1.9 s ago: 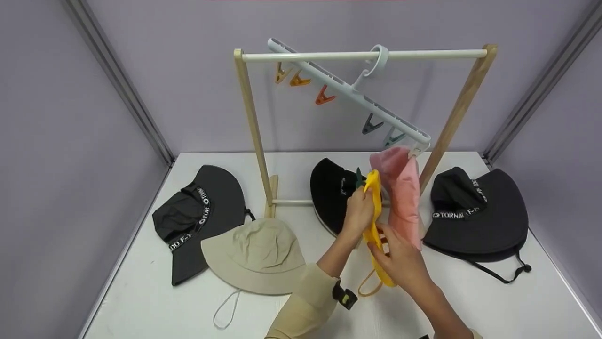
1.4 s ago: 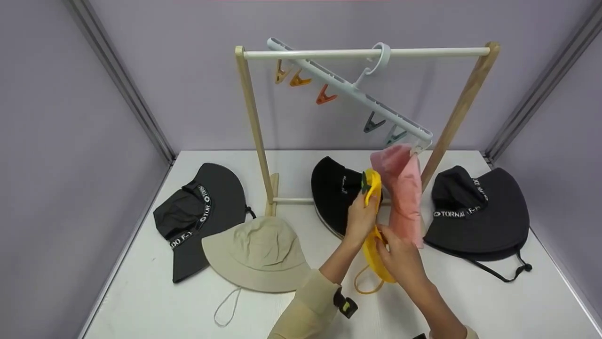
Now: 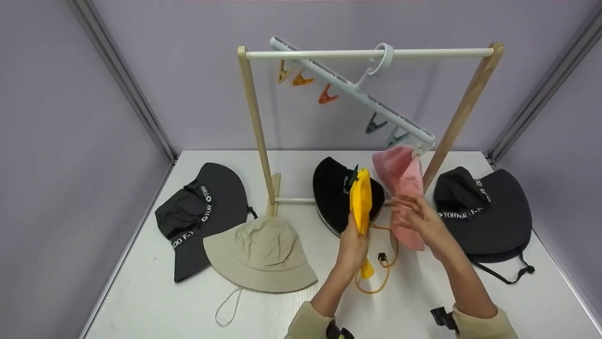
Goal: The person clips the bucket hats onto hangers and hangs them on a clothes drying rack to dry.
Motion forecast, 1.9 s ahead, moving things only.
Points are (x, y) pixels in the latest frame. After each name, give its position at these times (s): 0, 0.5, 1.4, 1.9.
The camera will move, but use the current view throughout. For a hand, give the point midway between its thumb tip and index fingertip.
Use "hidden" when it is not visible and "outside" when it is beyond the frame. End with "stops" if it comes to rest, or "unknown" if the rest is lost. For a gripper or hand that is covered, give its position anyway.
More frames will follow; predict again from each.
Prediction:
right hand: (398, 203) (411, 163) (400, 142) unknown

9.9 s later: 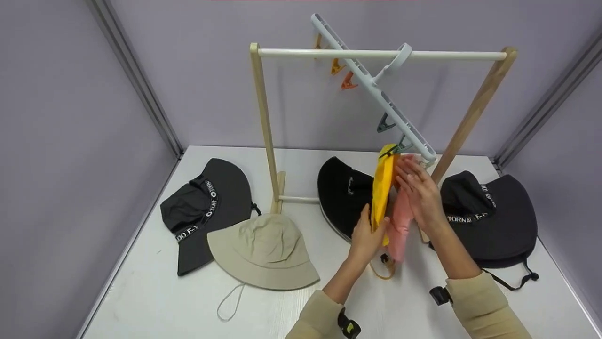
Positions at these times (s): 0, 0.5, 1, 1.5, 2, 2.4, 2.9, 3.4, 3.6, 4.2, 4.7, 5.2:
small black bucket hat with pale trim: (346, 195) (346, 195) (346, 195) (346, 195) (346, 195) (347, 197) (347, 198) (344, 201) (340, 203) (334, 206) stops
left hand: (376, 210) (359, 215) (325, 221) (321, 224) (329, 223) (341, 218) (341, 217) (336, 217) (330, 221) (330, 222) (329, 218) (322, 218)
right hand: (407, 168) (398, 192) (354, 215) (357, 211) (370, 222) (364, 222) (363, 222) (362, 226) (361, 225) (355, 228) (353, 223) (356, 223)

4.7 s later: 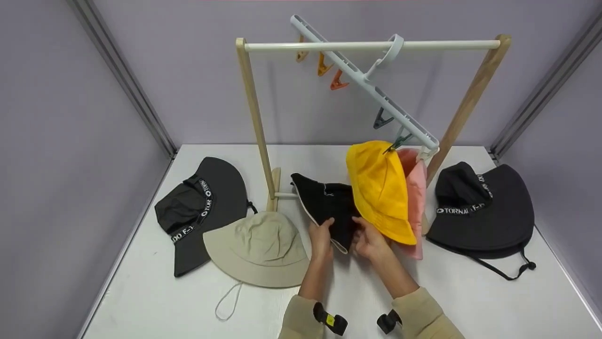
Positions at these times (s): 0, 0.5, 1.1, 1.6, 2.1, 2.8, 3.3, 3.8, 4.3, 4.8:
small black bucket hat with pale trim: (328, 207) (327, 206) (323, 206) (324, 206) (329, 198) (341, 192) (340, 197) stops
left hand: (325, 215) (318, 215) (339, 224) (338, 221) (334, 212) (337, 201) (344, 189) (340, 194) (336, 182) (335, 175)
right hand: (349, 219) (352, 218) (343, 220) (345, 208) (342, 201) (345, 194) (349, 197) (346, 201) (351, 196) (360, 183)

